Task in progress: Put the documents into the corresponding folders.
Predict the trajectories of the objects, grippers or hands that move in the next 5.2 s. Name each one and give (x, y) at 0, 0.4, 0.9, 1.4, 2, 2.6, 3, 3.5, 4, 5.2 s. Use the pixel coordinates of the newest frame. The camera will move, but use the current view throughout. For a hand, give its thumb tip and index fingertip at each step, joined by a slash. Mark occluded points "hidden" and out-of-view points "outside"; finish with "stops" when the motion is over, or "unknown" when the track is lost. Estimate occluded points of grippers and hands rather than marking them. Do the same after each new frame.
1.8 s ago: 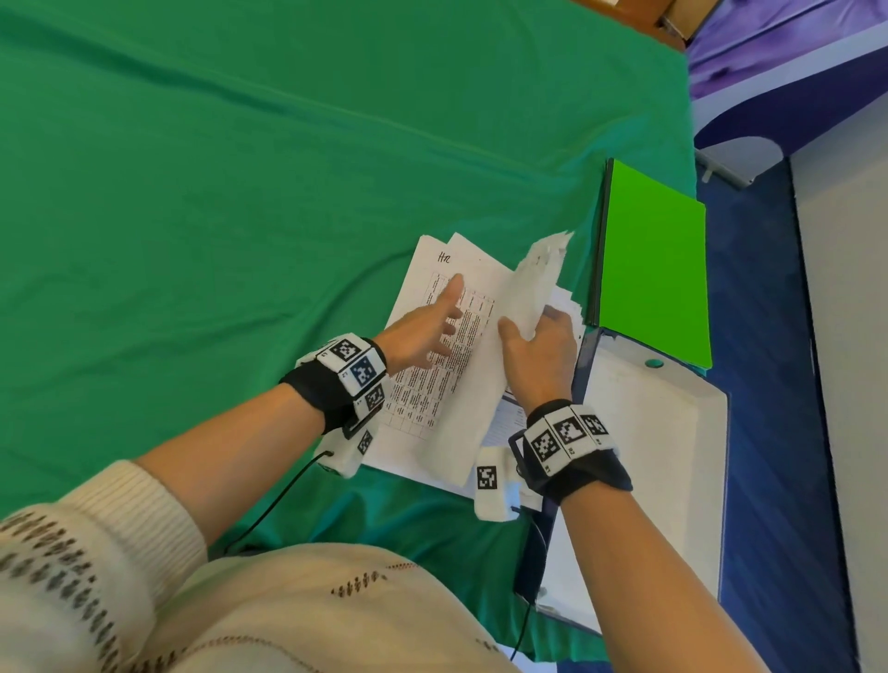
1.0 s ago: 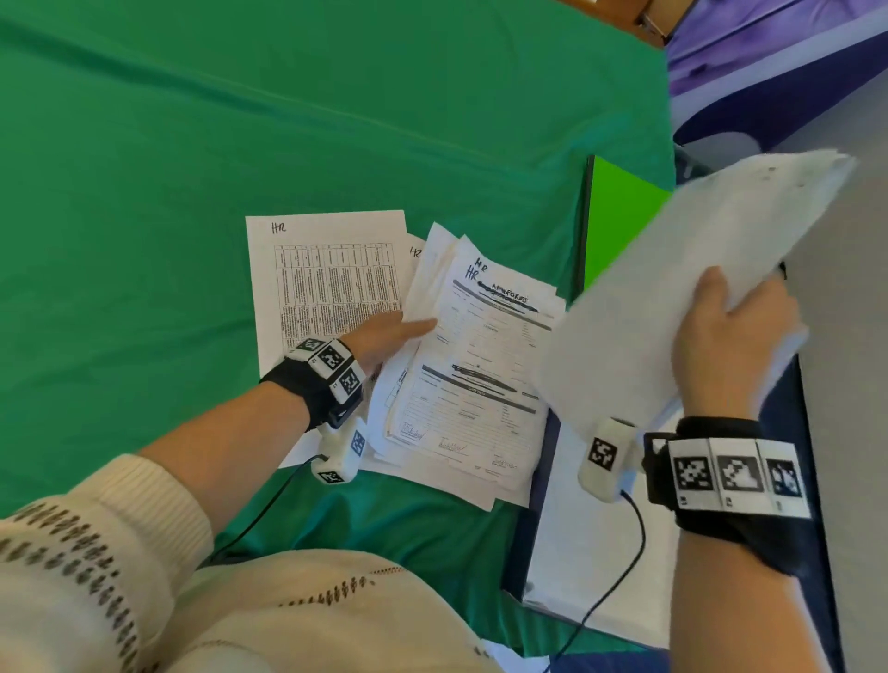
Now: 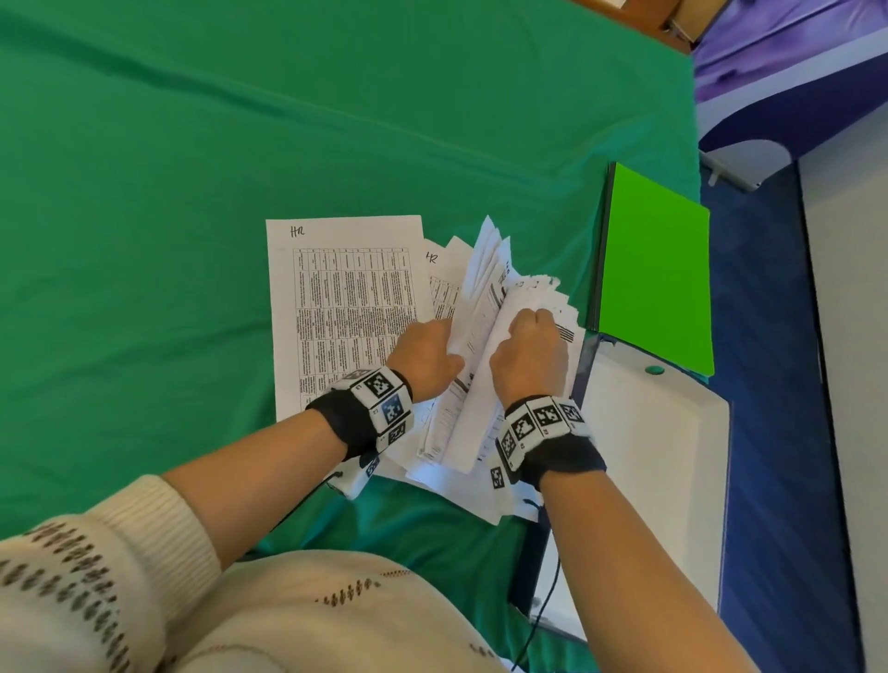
stack of printed documents: (469, 361) (468, 354) (482, 358) (482, 384) (466, 378) (466, 376) (461, 373) (463, 376) (456, 370) (455, 371)
HR sheets with printed tables: (350, 322) (350, 322) (378, 342) (436, 343) (448, 336) (457, 354) (487, 350) (517, 368) (524, 368) (487, 358)
left hand: (458, 351)/(453, 349) (487, 402)/(483, 377) (328, 316)/(293, 315) (419, 300)/(406, 287) (438, 309)/(435, 301) (463, 298)/(442, 346) (458, 313)/(462, 343) (408, 313)/(406, 327) (380, 288)/(378, 298) (431, 305)/(413, 334)
right hand: (515, 337)/(516, 327) (500, 337)/(503, 344) (526, 357)/(525, 355) (525, 353)/(541, 338) (494, 359)/(471, 344) (476, 317)/(492, 367) (478, 325)/(495, 358) (556, 355)/(555, 366) (564, 358)/(562, 374) (505, 337)/(516, 351)

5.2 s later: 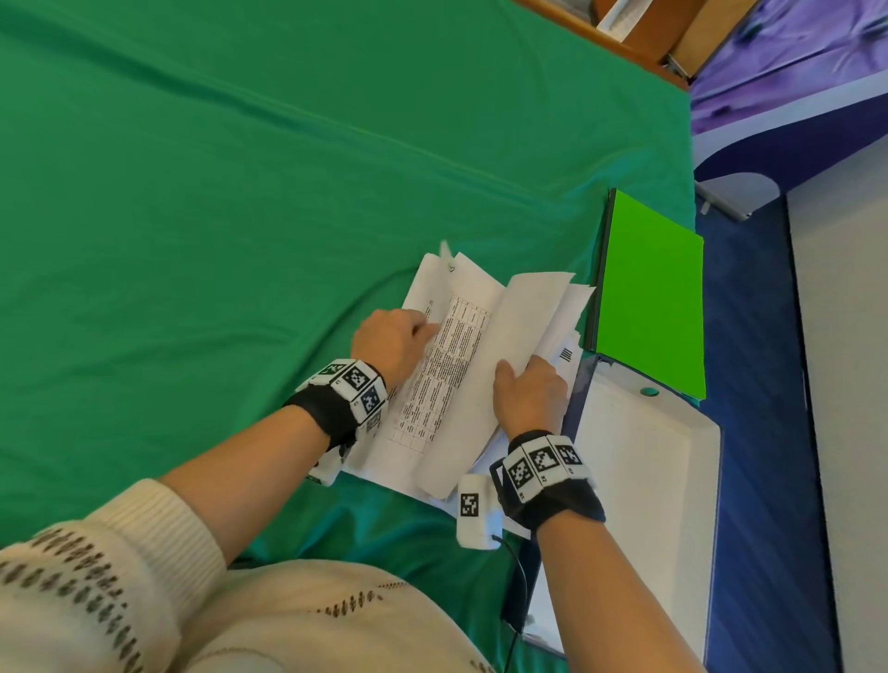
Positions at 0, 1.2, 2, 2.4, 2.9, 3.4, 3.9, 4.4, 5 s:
stack of printed documents: (458, 386) (457, 389) (460, 393) (460, 386) (441, 391) (428, 366) (476, 393) (458, 368) (394, 397)
HR sheets with printed tables: (493, 375) (508, 382) (491, 386) (497, 387) (490, 371) (531, 341) (645, 364) (457, 431) (505, 384)
left hand: (437, 320)/(417, 347) (405, 334)/(407, 342) (471, 342)/(462, 322) (446, 345)/(443, 343) (468, 299)/(486, 349) (446, 289)/(474, 333) (451, 372)/(439, 356) (421, 337)/(412, 333) (453, 316)/(437, 276)
right hand: (508, 355)/(517, 369) (533, 371)/(538, 384) (514, 349)/(504, 382) (518, 341)/(498, 381) (492, 357)/(503, 368) (550, 338)/(575, 328) (568, 384)/(578, 401) (489, 436)/(516, 435) (539, 412)/(548, 398)

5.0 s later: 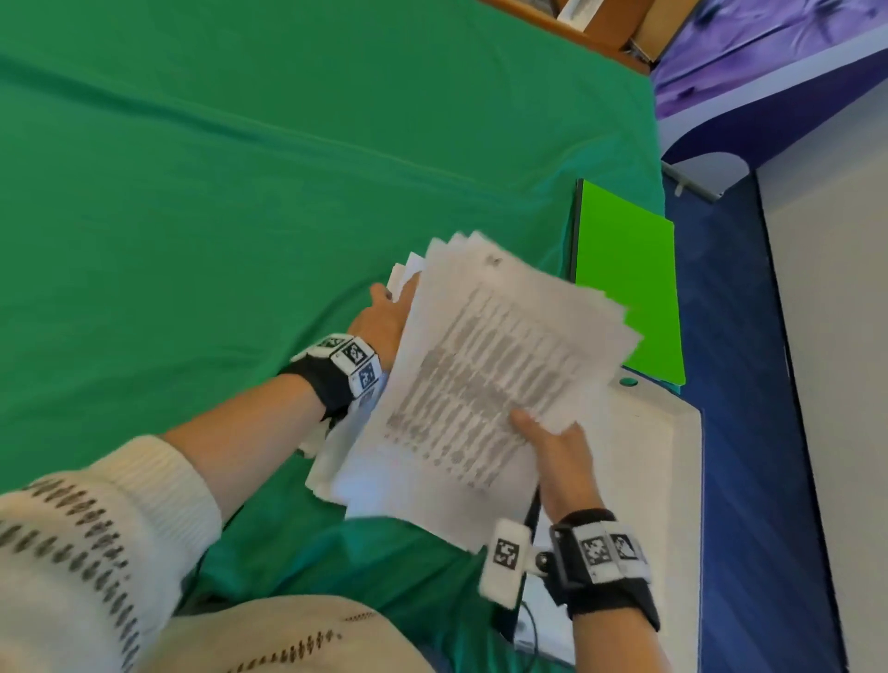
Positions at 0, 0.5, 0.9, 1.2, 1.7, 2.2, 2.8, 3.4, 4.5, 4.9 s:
stack of printed documents: (368, 409) (448, 414) (442, 433) (425, 447) (442, 436) (453, 419) (459, 405) (440, 393) (442, 400) (445, 401)
HR sheets with printed tables: (479, 389) (691, 319) (720, 220) (584, 279) (500, 338) (511, 328) hidden hidden hidden hidden
left hand: (421, 322)/(403, 282) (418, 346)/(430, 300) (416, 353)/(424, 351) (393, 353)/(411, 352) (423, 332)/(432, 327) (441, 320)/(400, 303) (434, 370)/(411, 371) (388, 344)/(366, 346) (400, 349)/(375, 343) (404, 342)/(385, 346)
right hand: (513, 415)/(523, 399) (699, 356)/(700, 357) (726, 293)/(752, 286) (594, 313)/(595, 312) (531, 378)/(510, 383) (465, 405)/(481, 394) (489, 410)/(487, 383) (509, 400)/(566, 346) (498, 374)/(497, 396) (488, 374)/(485, 399)

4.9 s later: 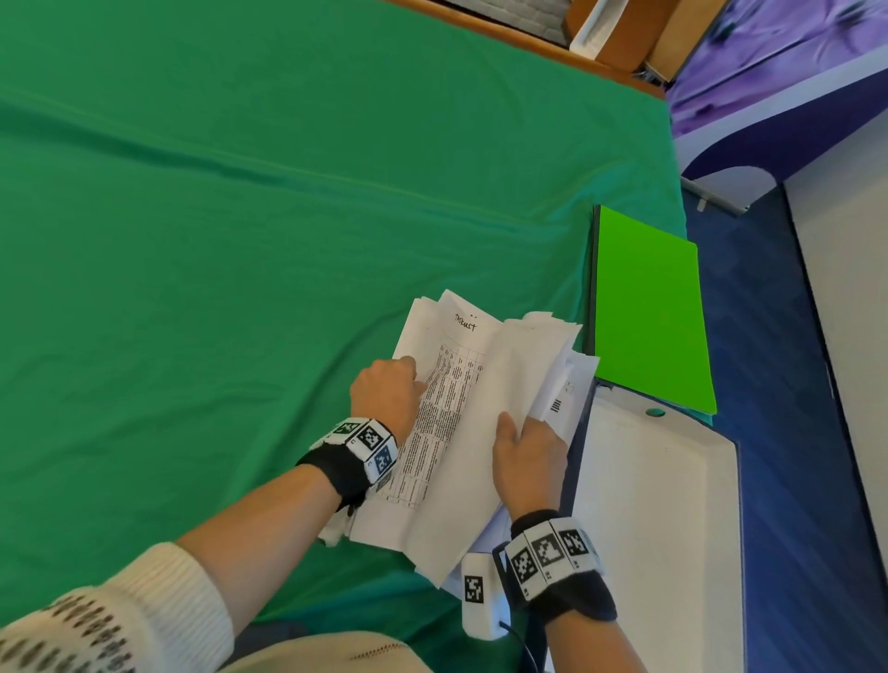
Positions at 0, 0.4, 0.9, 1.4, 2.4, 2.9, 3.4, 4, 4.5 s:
left hand: (422, 377)/(404, 382) (435, 375)/(424, 382) (473, 384)/(478, 395) (433, 313)/(438, 299) (470, 309)/(466, 305) (486, 380)/(464, 368) (467, 360)/(468, 339) (454, 308)/(447, 303) (428, 340)/(424, 306)
right hand: (507, 410)/(505, 436) (507, 410)/(507, 435) (506, 412)/(510, 427) (526, 422)/(524, 448) (520, 428)/(565, 378) (523, 431)/(516, 413) (516, 419)/(512, 440) (515, 420)/(513, 444) (519, 424)/(513, 447)

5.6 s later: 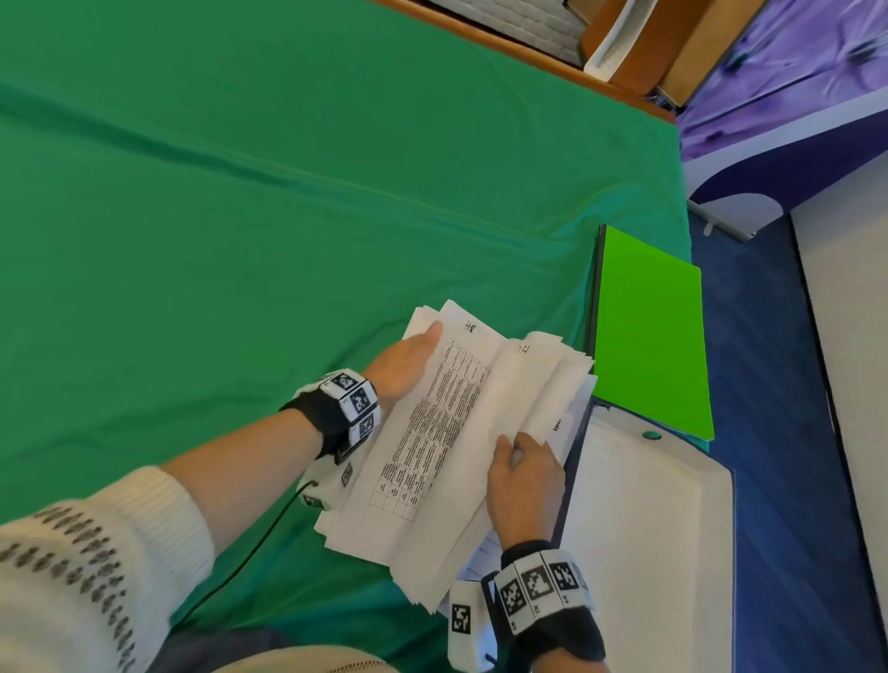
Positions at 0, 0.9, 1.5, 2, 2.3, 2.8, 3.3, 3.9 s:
left hand: (444, 324)/(452, 356) (424, 321)/(429, 306) (453, 301)/(441, 304) (436, 353)/(410, 366) (426, 415)/(385, 430) (475, 401)/(471, 426) (434, 332)/(426, 317) (462, 415)/(439, 429)

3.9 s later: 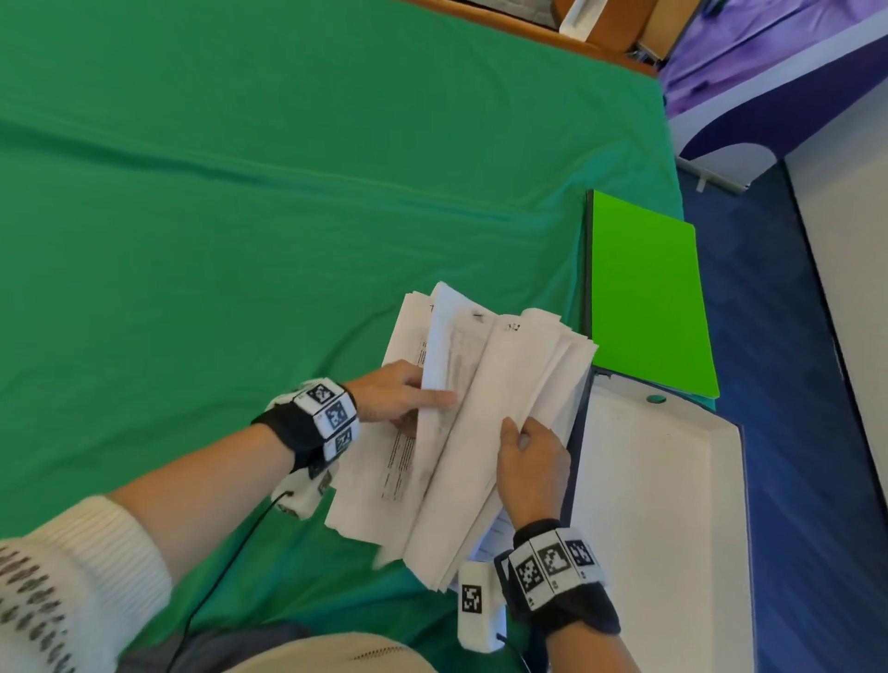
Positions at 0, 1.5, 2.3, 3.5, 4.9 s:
stack of printed documents: (451, 437) (423, 432) (450, 442) (445, 464) (445, 455)
bunch of HR table sheets: hidden (481, 416) (584, 332) (615, 335) (531, 354)
left hand: (460, 397)/(438, 414) (449, 367)/(452, 380) (415, 400)/(414, 386) (431, 369)/(435, 339) (426, 356)/(429, 348)
right hand: (513, 418)/(507, 451) (476, 400)/(476, 404) (532, 388)/(533, 413) (698, 366)/(701, 364) (524, 408)/(562, 394)

